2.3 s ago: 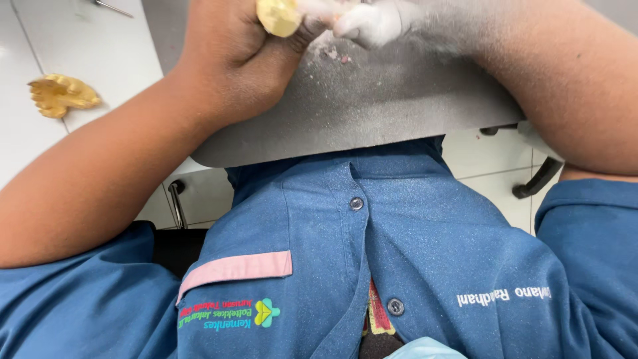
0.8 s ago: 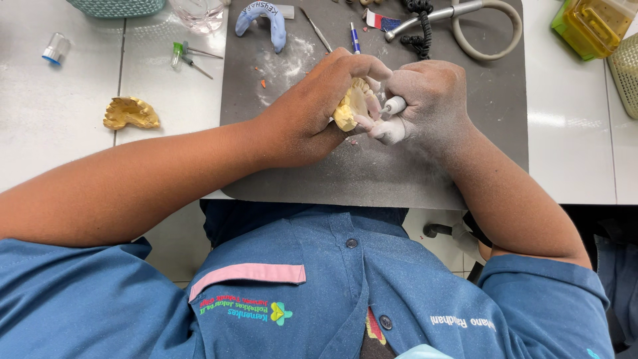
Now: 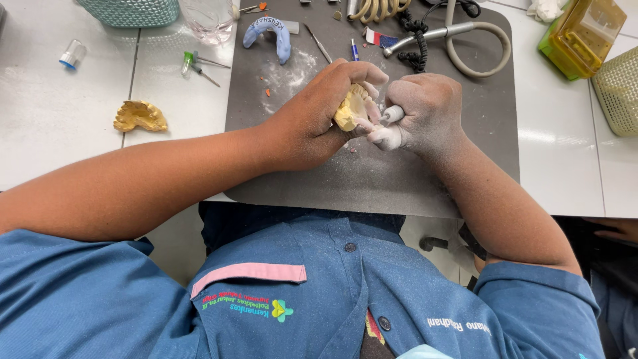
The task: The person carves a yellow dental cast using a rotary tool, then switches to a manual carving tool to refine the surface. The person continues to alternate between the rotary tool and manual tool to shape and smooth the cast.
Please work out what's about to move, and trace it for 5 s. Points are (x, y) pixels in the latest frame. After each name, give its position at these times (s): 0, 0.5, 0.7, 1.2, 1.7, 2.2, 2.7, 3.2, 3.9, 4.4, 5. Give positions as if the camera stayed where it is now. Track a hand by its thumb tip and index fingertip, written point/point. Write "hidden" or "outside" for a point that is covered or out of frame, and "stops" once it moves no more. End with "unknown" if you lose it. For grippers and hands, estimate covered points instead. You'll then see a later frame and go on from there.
yellow dental cast with pink acrylic plate: (355, 108) (352, 103) (352, 104) (353, 107) (357, 116) (355, 114) (355, 119) (355, 108) (359, 114) (355, 116) (323, 65)
black rotary handpiece: (400, 112) (397, 111) (399, 106) (397, 107) (397, 108) (396, 112) (395, 109) (398, 109) (412, 85) (399, 79) (403, 96)
left hand: (371, 135)/(379, 77) (370, 127)/(377, 70) (371, 124)/(373, 73) (366, 130)/(377, 76) (368, 147)/(388, 88) (368, 140)/(377, 87) (369, 146)/(385, 90) (368, 133)/(382, 78) (344, 118)/(382, 61) (353, 147)/(386, 70) (335, 88)/(344, 48)
right hand: (354, 139)/(400, 114) (357, 136)/(400, 114) (354, 132)/(400, 110) (354, 136)/(397, 110) (356, 148)/(394, 106) (352, 142)/(394, 113) (349, 134)/(392, 107) (355, 132)/(400, 109) (391, 86)/(407, 91) (393, 95)/(401, 73) (404, 106)/(401, 90)

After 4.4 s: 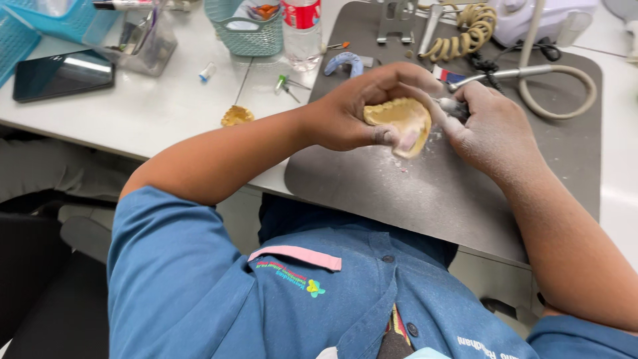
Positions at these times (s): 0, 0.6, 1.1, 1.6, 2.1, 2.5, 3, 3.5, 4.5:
yellow dental cast with pink acrylic plate: (401, 124) (384, 91) (379, 109) (382, 121) (373, 121) (388, 111) (391, 117) (391, 125) (387, 120)
black rotary handpiece: (457, 108) (460, 124) (498, 135) (480, 123) (481, 114) (481, 114) (481, 114) hidden hidden
left hand: (397, 148)/(431, 89) (393, 111)/(402, 77) (371, 128)/(403, 87) (373, 135)/(395, 103) (364, 135)/(387, 105) (379, 131)/(397, 105) (384, 130)/(402, 106) (385, 139)/(409, 113) (376, 132)/(404, 113)
right hand: (450, 122)/(460, 104) (461, 132)/(460, 119) (514, 160)/(519, 131) (480, 138)/(493, 114) (580, 131)/(582, 119) (566, 147)/(581, 126) (526, 143)/(521, 135) (462, 103)/(476, 102) (450, 110)/(452, 103)

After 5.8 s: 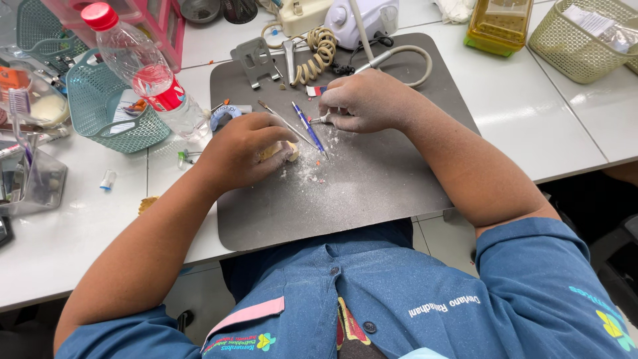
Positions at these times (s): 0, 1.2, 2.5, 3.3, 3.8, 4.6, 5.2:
yellow dental cast with pink acrylic plate: (276, 152) (274, 152) (271, 135) (273, 138) (276, 144) (277, 148) (283, 148)
left hand: (288, 156)/(293, 141) (285, 155)/(289, 142) (272, 139)/(266, 114) (281, 140)/(272, 116) (279, 140)/(277, 121) (284, 144)/(283, 131) (288, 145)/(289, 130)
right hand: (334, 118)/(328, 113) (330, 120)/(330, 113) (298, 154)/(292, 123) (293, 144)/(297, 125) (295, 140)/(287, 124) (295, 142)/(298, 127) (304, 139)/(313, 113)

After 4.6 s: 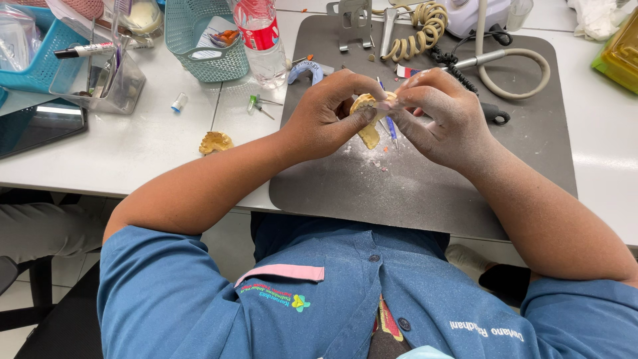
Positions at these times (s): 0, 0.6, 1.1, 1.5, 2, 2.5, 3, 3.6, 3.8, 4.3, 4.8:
yellow dental cast with pink acrylic plate: (367, 117) (371, 119) (360, 100) (365, 96) (369, 114) (374, 119) (379, 134) (381, 145) stops
black rotary handpiece: (486, 112) (486, 112) (441, 108) (458, 78) (444, 80) (437, 82) (442, 109) (433, 122) (432, 124) stops
left hand: (376, 115)/(381, 101) (377, 117)/(385, 102) (361, 90)/(373, 79) (363, 99)/(374, 64) (386, 157)/(382, 86) (368, 139)/(395, 92) (386, 186)/(389, 105) (385, 194)/(395, 114) stops
right hand: (387, 116)/(396, 101) (394, 116)/(415, 91) (436, 124)/(442, 96) (458, 72)/(457, 71) (456, 87)/(442, 97) (427, 103)/(431, 105) (400, 142)/(437, 131) (384, 170)/(437, 141) (384, 173)/(436, 142) (384, 176)/(433, 144) (383, 175)/(430, 146)

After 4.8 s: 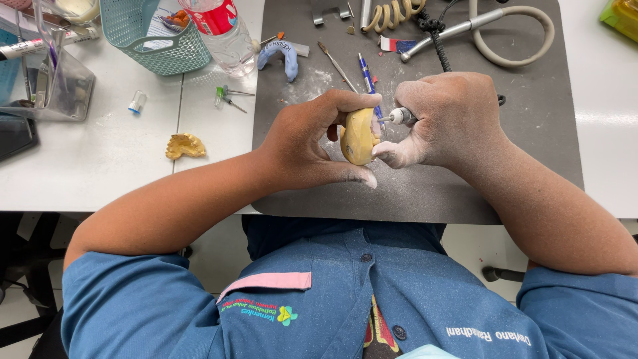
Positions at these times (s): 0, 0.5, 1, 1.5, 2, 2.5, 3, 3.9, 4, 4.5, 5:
yellow dental cast with pink acrylic plate: (360, 135) (361, 137) (360, 138) (358, 136) (356, 135) (355, 131) (353, 130) (353, 129) (354, 131) (352, 129) (350, 126)
black rotary handpiece: (410, 116) (409, 117) (406, 118) (406, 119) (402, 120) (401, 119) (398, 119) (396, 120) (397, 116) stops
left hand: (368, 189)/(374, 100) (366, 193)/(376, 105) (367, 191)/(375, 105) (367, 188)/(373, 103) (366, 183)/(372, 102) (367, 178)/(372, 100) (364, 175)/(371, 96) stops

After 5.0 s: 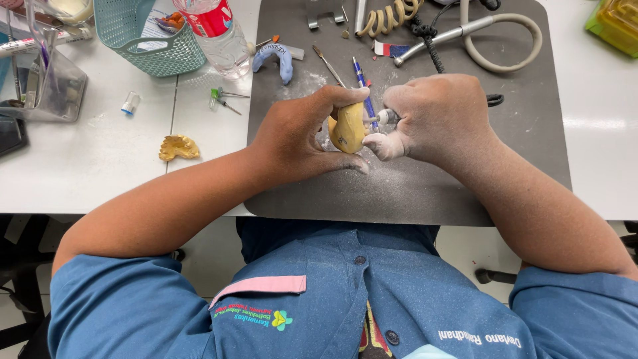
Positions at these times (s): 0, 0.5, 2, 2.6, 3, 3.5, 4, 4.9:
yellow dental cast with pink acrylic plate: (347, 126) (348, 125) (345, 116) (341, 121) (357, 130) (350, 130) (342, 135) (363, 127)
black rotary handpiece: (393, 116) (391, 116) (410, 118) (411, 128) (421, 137) (415, 128) (403, 133) (422, 115)
left hand: (361, 171)/(364, 95) (363, 169)/(366, 96) (327, 90)/(375, 84) (331, 93)/(371, 90) (332, 108)/(382, 96) (317, 105)/(376, 109) (310, 95)/(361, 141) (320, 119)/(384, 96)
right hand: (359, 159)/(408, 121) (360, 159)/(410, 121) (368, 131)/(397, 111) (364, 132)/(376, 99) (365, 129)/(381, 107) (365, 127)/(381, 107) (360, 135)/(376, 115) (382, 120)/(407, 105)

